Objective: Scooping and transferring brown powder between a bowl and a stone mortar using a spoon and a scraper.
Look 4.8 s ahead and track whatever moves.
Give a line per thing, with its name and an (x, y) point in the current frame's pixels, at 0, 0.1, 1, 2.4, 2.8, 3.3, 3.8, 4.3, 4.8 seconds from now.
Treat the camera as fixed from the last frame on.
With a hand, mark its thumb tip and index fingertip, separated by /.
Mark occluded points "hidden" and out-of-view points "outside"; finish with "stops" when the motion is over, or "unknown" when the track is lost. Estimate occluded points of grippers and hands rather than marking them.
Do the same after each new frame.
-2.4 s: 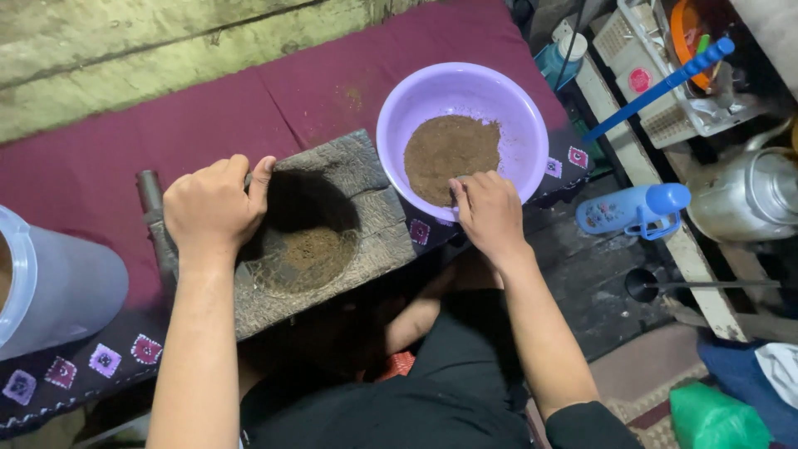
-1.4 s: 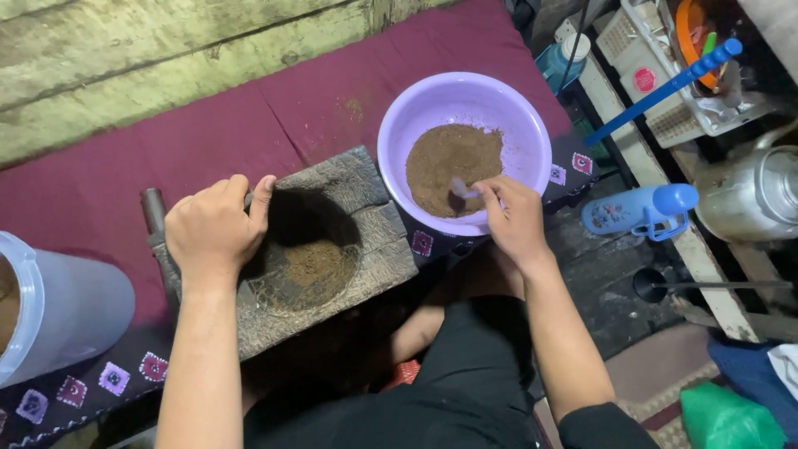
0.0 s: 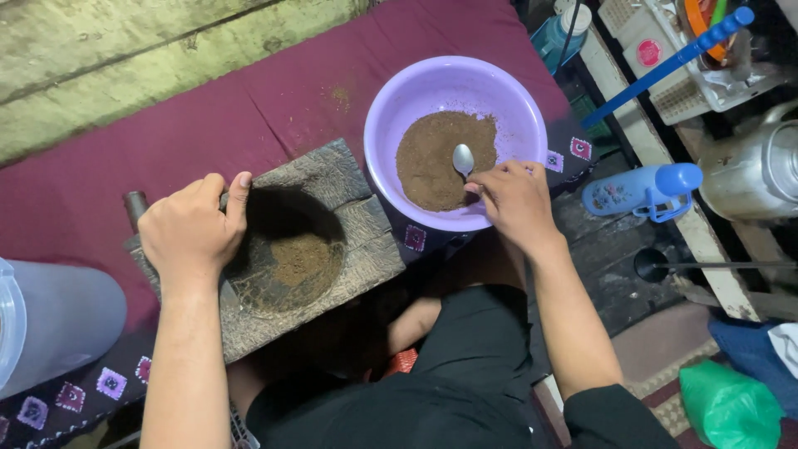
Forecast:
metal spoon: (466, 172) (465, 170) (416, 183) (280, 275) (267, 248) (291, 232) (304, 262) (292, 267) (307, 259)
left hand: (242, 174)/(213, 216) (243, 174)/(213, 216) (243, 180)/(215, 203) (242, 187)/(226, 197) (245, 189)/(222, 197) (248, 190)/(225, 199) (250, 192)/(225, 203) (253, 196)/(224, 206) (251, 198)/(222, 209)
right hand: (473, 187)/(468, 190) (475, 186)/(465, 183) (445, 210)/(434, 202) (311, 277)/(294, 276) (301, 250)/(271, 249) (342, 239)/(315, 225) (356, 275)/(339, 263) (344, 267)/(317, 255) (357, 262)/(329, 250)

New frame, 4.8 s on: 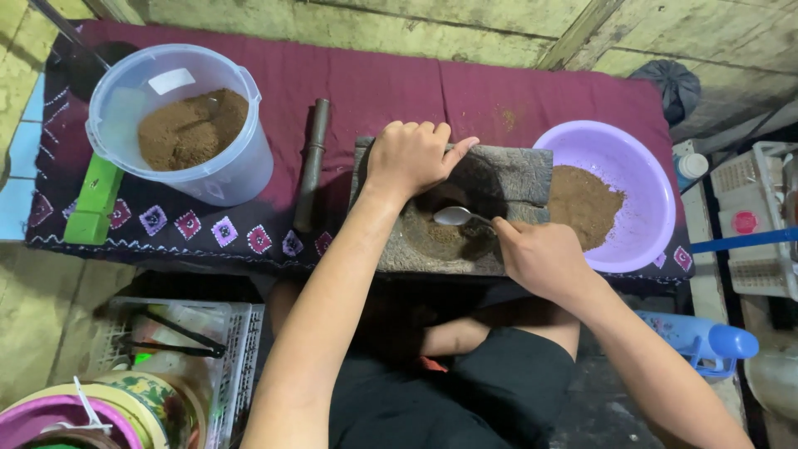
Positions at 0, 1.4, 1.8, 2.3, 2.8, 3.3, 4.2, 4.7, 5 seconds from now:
metal spoon: (470, 217) (498, 215) (626, 205) (617, 218) (595, 228) (599, 230) (559, 210) (586, 187) (473, 193)
left hand: (474, 147)/(436, 145) (471, 143)/(430, 143) (471, 144)/(429, 147) (466, 140)/(425, 148) (466, 139)/(425, 148) (469, 138)/(427, 148) (472, 139)/(429, 147) (468, 135)/(431, 143) (463, 134)/(432, 137)
right hand: (513, 239)/(493, 219) (543, 208)/(531, 218) (668, 221)/(650, 221) (646, 237)/(637, 237) (616, 251)/(612, 249) (620, 251)/(612, 244) (577, 236)/(569, 232) (613, 220)/(606, 199) (497, 195)/(496, 193)

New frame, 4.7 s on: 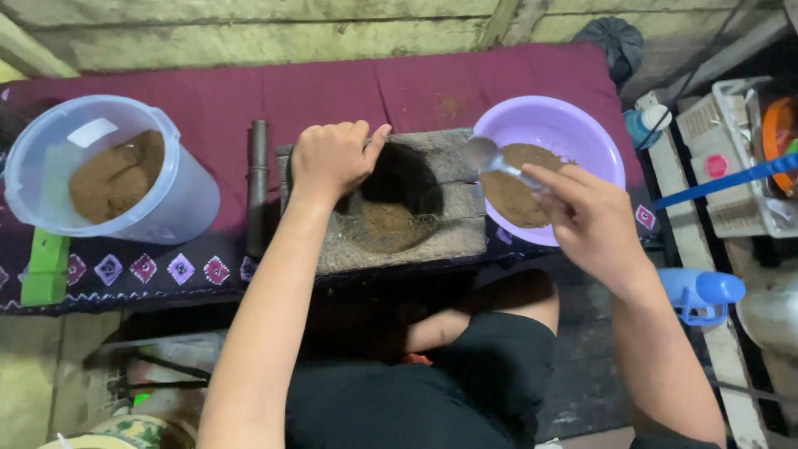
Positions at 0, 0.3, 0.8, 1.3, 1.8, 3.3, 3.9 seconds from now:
metal spoon: (505, 167) (402, 189) (373, 198) (380, 235) (397, 205) (403, 203) (412, 213)
left hand: (387, 132)/(356, 145) (383, 132)/(359, 139) (370, 152)/(335, 153) (374, 155)/(330, 167) stops
right hand: (538, 195)/(525, 176) (426, 187)/(425, 186) (385, 218)/(389, 214) (409, 260)/(391, 244) (417, 226)/(408, 215) (455, 208)/(427, 199) (449, 216)/(445, 219)

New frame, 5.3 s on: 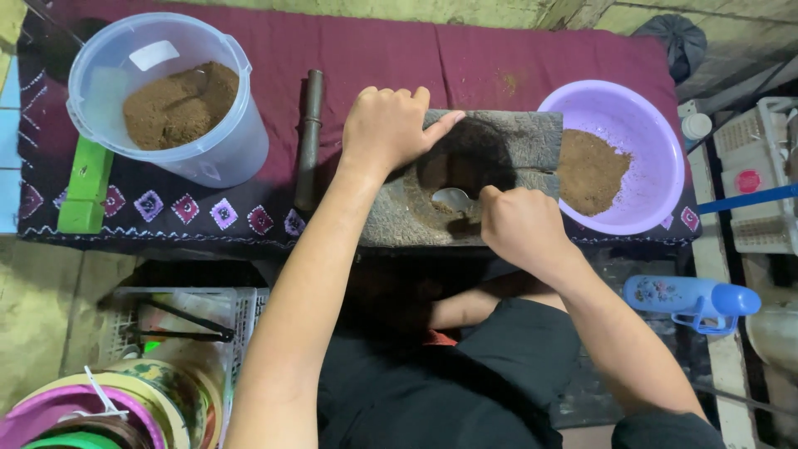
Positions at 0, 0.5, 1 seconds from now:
metal spoon: (464, 202) (466, 212) (533, 166)
right hand: (494, 209)/(498, 212) (493, 198)/(492, 205) (569, 149)/(566, 168)

